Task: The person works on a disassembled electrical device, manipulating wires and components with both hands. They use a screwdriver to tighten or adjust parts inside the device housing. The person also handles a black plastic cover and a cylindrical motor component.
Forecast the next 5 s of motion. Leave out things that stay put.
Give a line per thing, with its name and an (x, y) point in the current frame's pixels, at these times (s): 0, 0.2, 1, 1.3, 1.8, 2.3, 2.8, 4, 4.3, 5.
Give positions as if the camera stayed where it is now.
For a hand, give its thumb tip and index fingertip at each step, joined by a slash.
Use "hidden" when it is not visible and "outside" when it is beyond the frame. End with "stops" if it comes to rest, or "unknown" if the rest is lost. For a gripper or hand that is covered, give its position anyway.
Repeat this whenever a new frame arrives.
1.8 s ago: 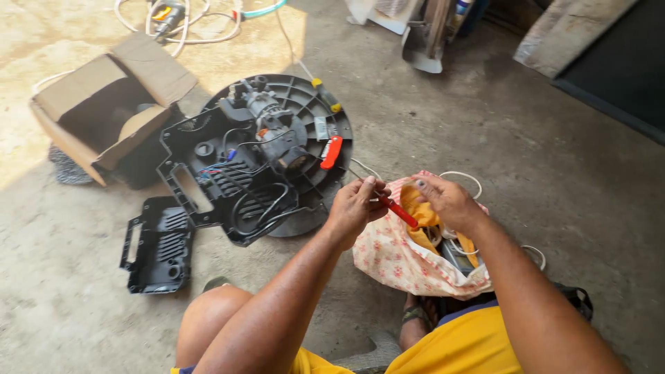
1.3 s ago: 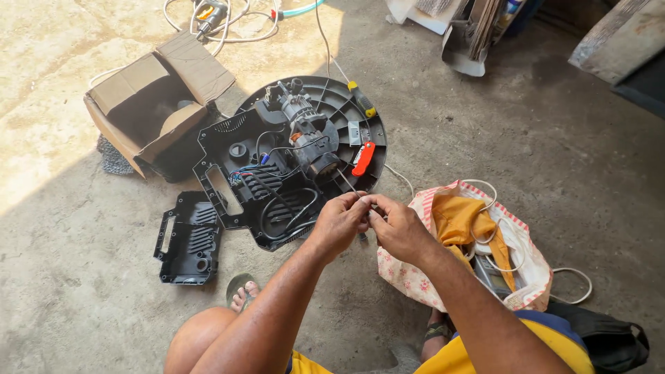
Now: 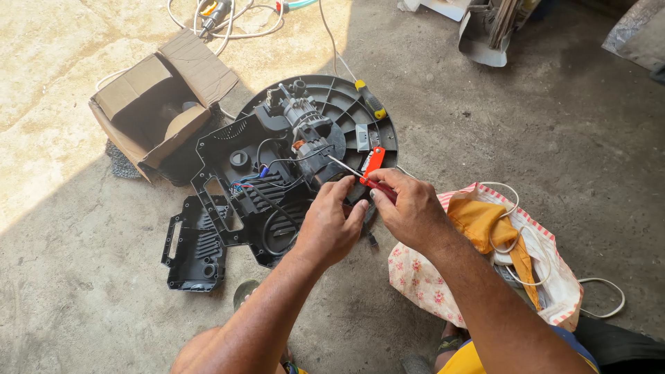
red-handled screwdriver: (368, 182) (357, 186) (343, 177) (340, 166) (337, 157) (336, 158) (336, 157) (320, 162) (321, 163) (328, 161)
cylindrical motor and pump assembly: (310, 137) (310, 137) (310, 137) (298, 146) (300, 148) (299, 149) (298, 149) (299, 146) (298, 150) (295, 143)
left hand: (364, 206)/(351, 178) (360, 218)/(342, 177) (360, 208)/(347, 191) (327, 183)/(343, 187) (323, 185)/(345, 186) (324, 186)/(345, 186) (324, 187)/(344, 187) (322, 187)/(341, 186) (340, 189)/(354, 191) (321, 201)/(303, 155)
right hand: (376, 193)/(374, 176) (364, 196)/(360, 178) (352, 181)/(344, 170) (346, 170)/(344, 162) (347, 158)/(344, 151) (346, 157)/(342, 150) (347, 154)/(342, 149) (334, 154)/(332, 153) (335, 157)/(333, 155) (337, 163)/(336, 159)

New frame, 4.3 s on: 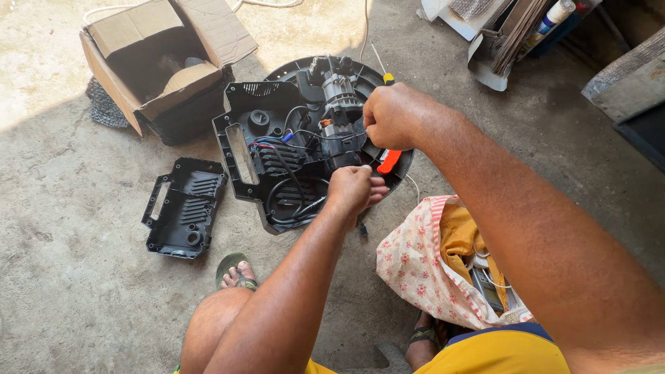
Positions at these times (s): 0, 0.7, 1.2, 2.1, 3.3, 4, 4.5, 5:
red-handled screwdriver: (361, 135) (369, 134) (373, 136) (376, 137) (358, 130) (382, 137) (373, 134) (375, 134)
left hand: (365, 166)/(374, 171) (346, 174)/(336, 126) (348, 170)/(337, 130) (351, 170)/(339, 129) (352, 168)/(339, 127) (353, 168)/(339, 126) (353, 168)/(339, 126) (354, 162)/(341, 125)
right hand: (377, 132)/(372, 130) (380, 137)/(375, 134) (380, 135)/(378, 134) (383, 134)/(388, 143) (370, 126)/(372, 123) (388, 135)/(393, 136) (383, 132)/(386, 135) (382, 132)/(388, 138)

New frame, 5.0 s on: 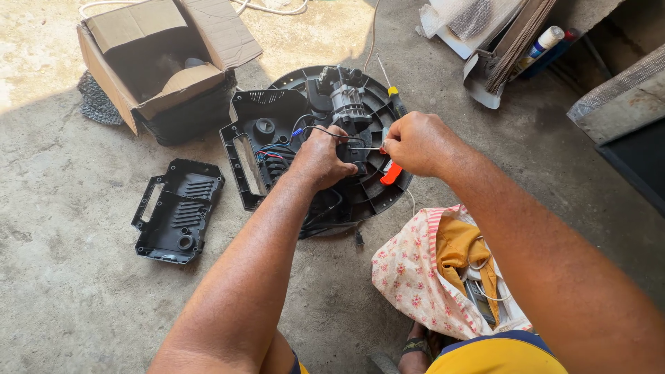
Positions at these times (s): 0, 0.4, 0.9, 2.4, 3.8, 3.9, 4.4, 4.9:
red-handled screwdriver: (380, 149) (380, 148) (381, 147) (385, 157) (344, 86) (340, 85) (364, 89) (346, 90)
left hand: (356, 174)/(344, 138) (357, 177)/(345, 138) (360, 183)/(348, 135) (360, 185)/(349, 140) (355, 188)/(342, 139) stops
right hand: (387, 147)/(392, 153) (387, 145)/(391, 151) (391, 144)/(393, 147) (395, 157)/(397, 152) (338, 80)/(338, 54) (335, 78)/(335, 51) (362, 71)/(369, 45) (340, 80)/(342, 52)

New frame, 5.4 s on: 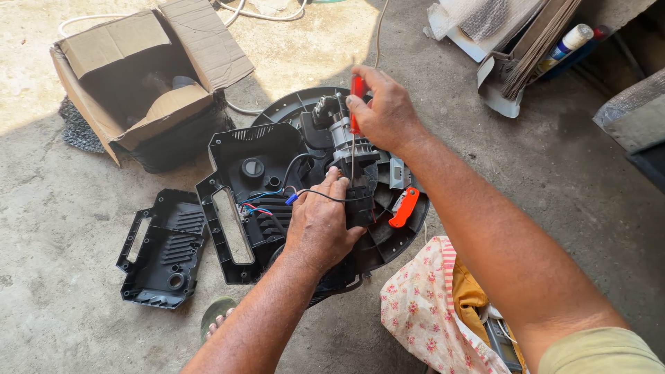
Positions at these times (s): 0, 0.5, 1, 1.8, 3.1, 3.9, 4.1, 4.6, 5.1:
red-handled screwdriver: (355, 117) (342, 121) (370, 109) (409, 148) (390, 228) (380, 209) (376, 202) (392, 207) (377, 211)
right hand: (352, 101)/(357, 72) (336, 106)/(336, 79) (370, 86)/(374, 56) (415, 144)/(440, 116) (399, 247)/(391, 223) (398, 228)/(386, 214) (402, 220)/(381, 208) (401, 215)/(388, 205) (393, 223)/(377, 208)

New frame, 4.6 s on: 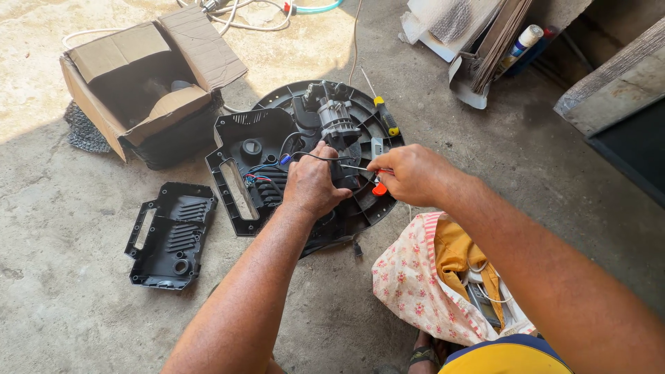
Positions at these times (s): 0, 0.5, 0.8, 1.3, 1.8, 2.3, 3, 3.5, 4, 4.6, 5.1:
red-handled screwdriver: (374, 170) (362, 176) (354, 171) (354, 169) (350, 169) (355, 176) (364, 178) (387, 187) (378, 159) (367, 201) (386, 170)
cylindrical motor and pump assembly: (338, 136) (337, 134) (335, 135) (338, 134) (333, 134) (333, 135) (333, 133) (338, 127) (341, 137) (341, 149) (344, 143)
left hand: (350, 199)/(335, 157) (348, 196)/(335, 152) (345, 195)/(332, 153) (343, 193)/(329, 152) (347, 193)/(333, 151) (344, 194)/(332, 152) (347, 196)/(335, 153) (335, 184)/(336, 148) (329, 176)/(330, 159) (335, 188)/(327, 171) (287, 194)/(268, 208)
right hand: (382, 175)/(371, 169) (376, 184)/(362, 175) (372, 178)/(354, 171) (371, 173)/(352, 170) (365, 175)/(348, 170) (371, 185)/(357, 174) (376, 185)/(365, 175) (382, 199)/(380, 174) (329, 195)/(369, 158) (357, 172)/(343, 170) (358, 172)/(380, 155)

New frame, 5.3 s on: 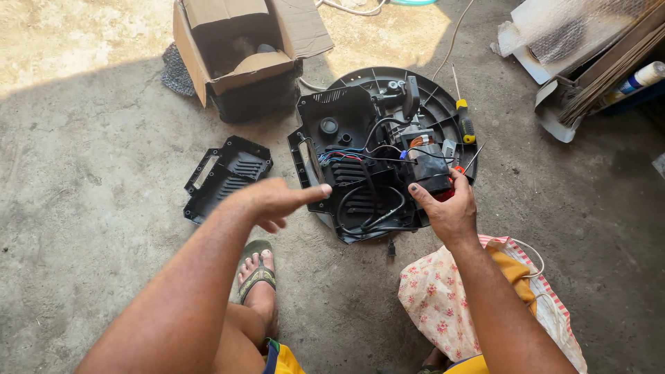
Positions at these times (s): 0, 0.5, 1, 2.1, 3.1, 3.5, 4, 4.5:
red-handled screwdriver: (457, 175) (463, 184) (451, 191) (419, 178) (415, 161) (417, 155) (498, 141) (523, 189)
black housing half with switch and wires: (348, 164) (335, 145) (337, 147) (380, 155) (386, 142) (395, 136) (457, 119) (480, 106)
left hand: (327, 188)/(295, 196) (331, 173)/(322, 170) (338, 169)/(326, 167) (328, 145)/(323, 147) (344, 131)/(351, 134) (354, 129)/(364, 132) (412, 136)/(414, 137) (522, 136)/(491, 120)
right hand: (414, 188)/(444, 172) (424, 183)/(445, 171) (414, 188)/(449, 170) (390, 191)/(401, 166) (389, 185)/(391, 161) (389, 183)/(395, 156) (513, 151)/(475, 147) (539, 176)/(511, 161)

